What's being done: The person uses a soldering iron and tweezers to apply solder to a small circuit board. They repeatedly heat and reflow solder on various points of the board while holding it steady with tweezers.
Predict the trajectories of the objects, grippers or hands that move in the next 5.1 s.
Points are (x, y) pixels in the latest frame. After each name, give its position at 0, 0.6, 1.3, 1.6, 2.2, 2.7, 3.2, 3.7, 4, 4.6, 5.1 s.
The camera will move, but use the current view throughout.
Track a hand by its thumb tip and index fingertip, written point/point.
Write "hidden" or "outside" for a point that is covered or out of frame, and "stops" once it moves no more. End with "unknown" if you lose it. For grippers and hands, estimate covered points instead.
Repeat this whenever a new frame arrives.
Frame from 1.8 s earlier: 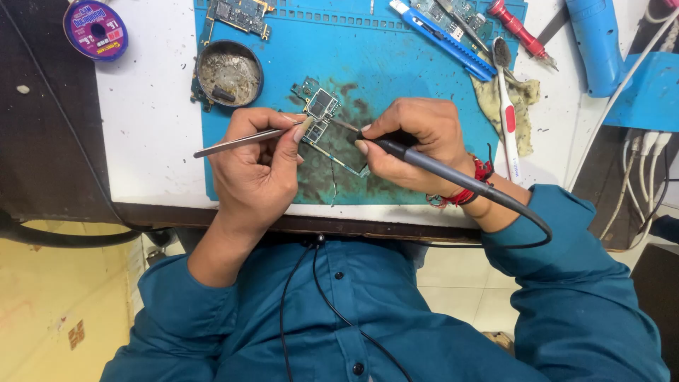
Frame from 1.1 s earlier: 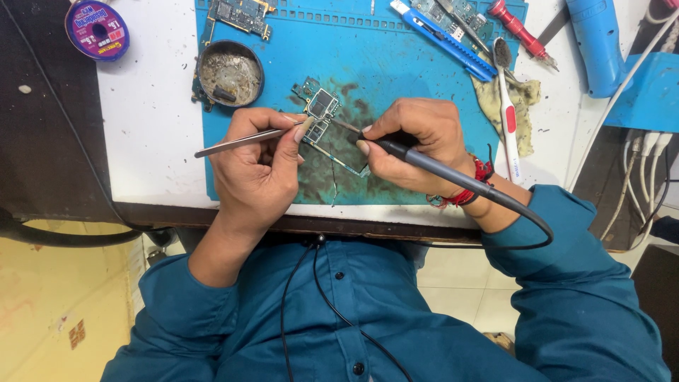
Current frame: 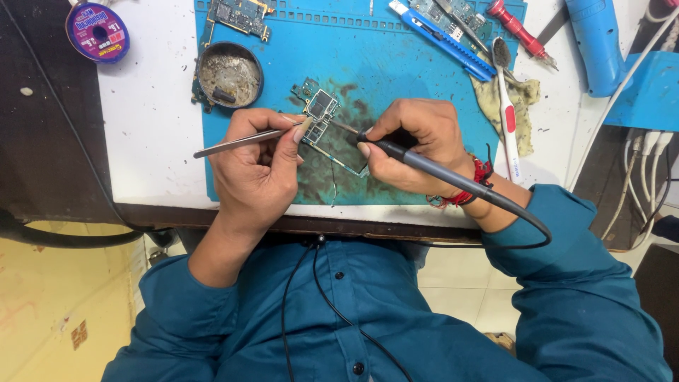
soldering iron: (424, 163) (424, 165) (424, 165) (424, 164) (424, 163) (423, 164) (421, 163) (423, 163) (423, 162) (426, 162) (376, 177)
metal tweezers: (253, 139) (251, 141) (251, 141) (254, 140) (254, 140) (255, 141) (254, 142) (255, 141) (255, 140) (254, 141) (199, 145)
left hand: (298, 128)/(286, 123) (298, 129)/(287, 125) (299, 129)/(287, 123) (299, 129)/(289, 125) (298, 128)/(288, 124) (299, 129)/(289, 125) (301, 129)/(289, 126) (300, 128)/(289, 124) (300, 128)/(289, 124) (299, 131)/(288, 127) (236, 128)/(215, 125)
right hand: (365, 148)/(378, 138) (364, 150)/(377, 140) (366, 148)/(378, 140) (365, 147)/(378, 138) (366, 146)/(379, 138) (368, 146)/(380, 138) (366, 147)/(378, 139) (369, 147)/(382, 139) (369, 145)/(382, 137) (371, 145)/(385, 138) (338, 176)/(342, 142)

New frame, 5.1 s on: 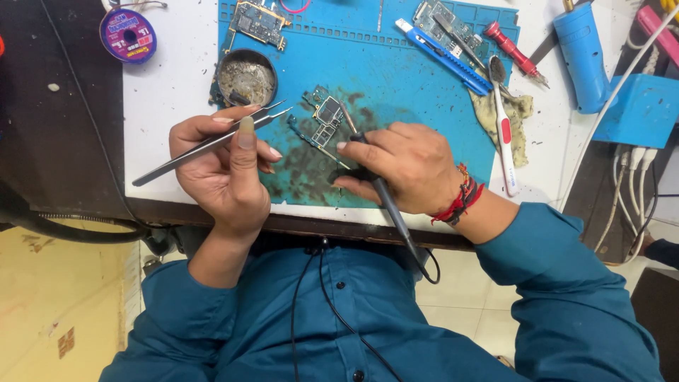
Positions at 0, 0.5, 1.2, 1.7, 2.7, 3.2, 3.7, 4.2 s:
soldering iron: (378, 183) (373, 187) (407, 151) (391, 150) (402, 145) (403, 145) (404, 142) (457, 96)
metal tweezers: (210, 145) (212, 146) (219, 151) (232, 144) (246, 143) (245, 146) (253, 150) (342, 169)
L-shaped circuit board with long arm: (326, 125) (323, 120) (334, 118) (333, 120) (330, 115) (332, 115) (337, 110) (345, 99)
small green rectangular circuit board: (449, 29) (449, 29) (449, 29) (449, 29) (449, 29) (449, 29) (449, 29) (433, 28)
left hand: (246, 130)/(225, 127) (239, 131)/(221, 129) (258, 136)/(245, 131) (271, 129)/(261, 114) (281, 130)/(278, 112) (287, 134)/(286, 129) (280, 139)/(288, 150) (346, 163)/(321, 171)
right hand: (341, 181)/(346, 147) (365, 163)/(347, 152) (390, 116)/(383, 97) (379, 123)/(376, 105) (381, 122)/(383, 107) (382, 124)/(386, 107) (389, 116)/(389, 101) (459, 50)/(457, 30)

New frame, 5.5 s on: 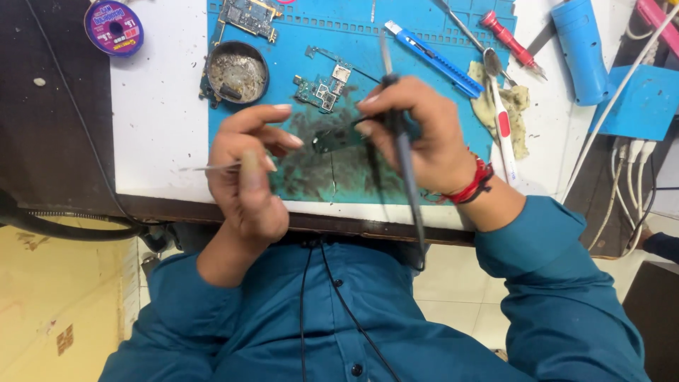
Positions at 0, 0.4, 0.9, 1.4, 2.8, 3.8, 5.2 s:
soldering iron: (401, 138) (386, 160) (384, 147) (381, 134) (425, 133) (423, 139) (407, 156)
metal tweezers: (221, 167) (265, 175) (234, 131) (263, 129) stops
L-shaped circuit board with long arm: (331, 85) (331, 85) (329, 54) stops
small green rectangular circuit board: (339, 135) (329, 131) (325, 120) (324, 108) stops
left hand: (253, 152)/(266, 160) (288, 174)/(281, 153) (294, 125)/(288, 105) (310, 122)/(303, 107) (308, 118)/(301, 106) stops
right hand: (366, 122)/(374, 104) (364, 143)/(355, 122) (366, 118)/(360, 103) (351, 121)/(337, 89) (374, 118)/(384, 112) (365, 128)/(378, 120) (365, 139)/(374, 128)

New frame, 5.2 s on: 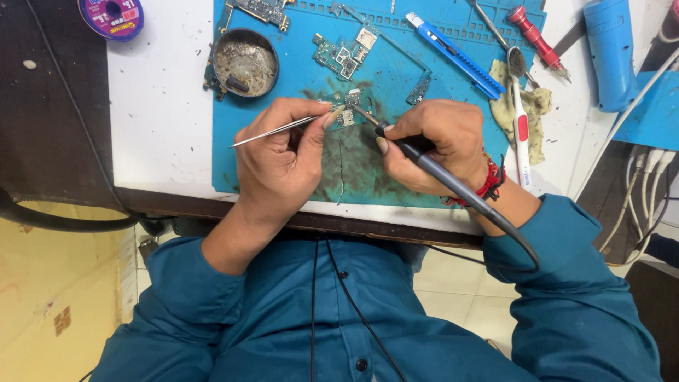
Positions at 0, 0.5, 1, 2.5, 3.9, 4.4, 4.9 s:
soldering iron: (426, 163) (425, 164) (426, 161) (429, 164) (428, 169) (456, 145) (405, 184)
metal tweezers: (286, 127) (287, 127) (288, 127) (287, 126) (285, 128) (288, 120) (300, 125)
right hand: (385, 143)/(396, 133) (385, 144)/(395, 136) (385, 141)/(395, 133) (389, 142)/(401, 138) (388, 147)/(399, 141) (407, 123)/(418, 110) (374, 146)/(390, 143)

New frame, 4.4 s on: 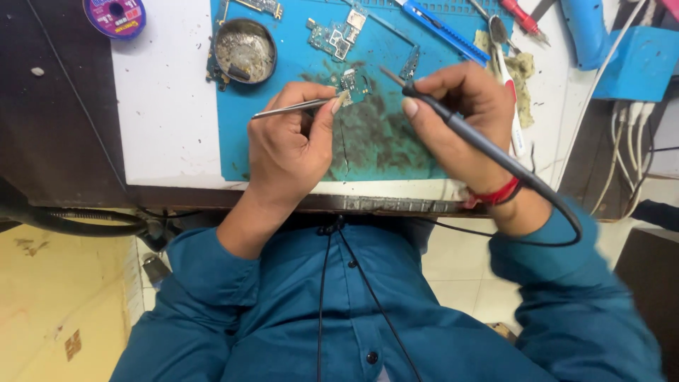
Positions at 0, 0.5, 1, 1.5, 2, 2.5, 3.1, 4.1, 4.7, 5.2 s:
soldering iron: (462, 127) (412, 169) (411, 168) (413, 168) (411, 166) (414, 169) (413, 168) (411, 170) (409, 165) (409, 164)
metal tweezers: (297, 107) (308, 113) stops
left hand: (335, 99)/(328, 94) (344, 108)/(340, 101) stops
right hand: (412, 108)/(423, 95) (381, 133)/(396, 130) (381, 131)/(394, 129) (383, 131)/(397, 130) (382, 131)/(397, 128) stops

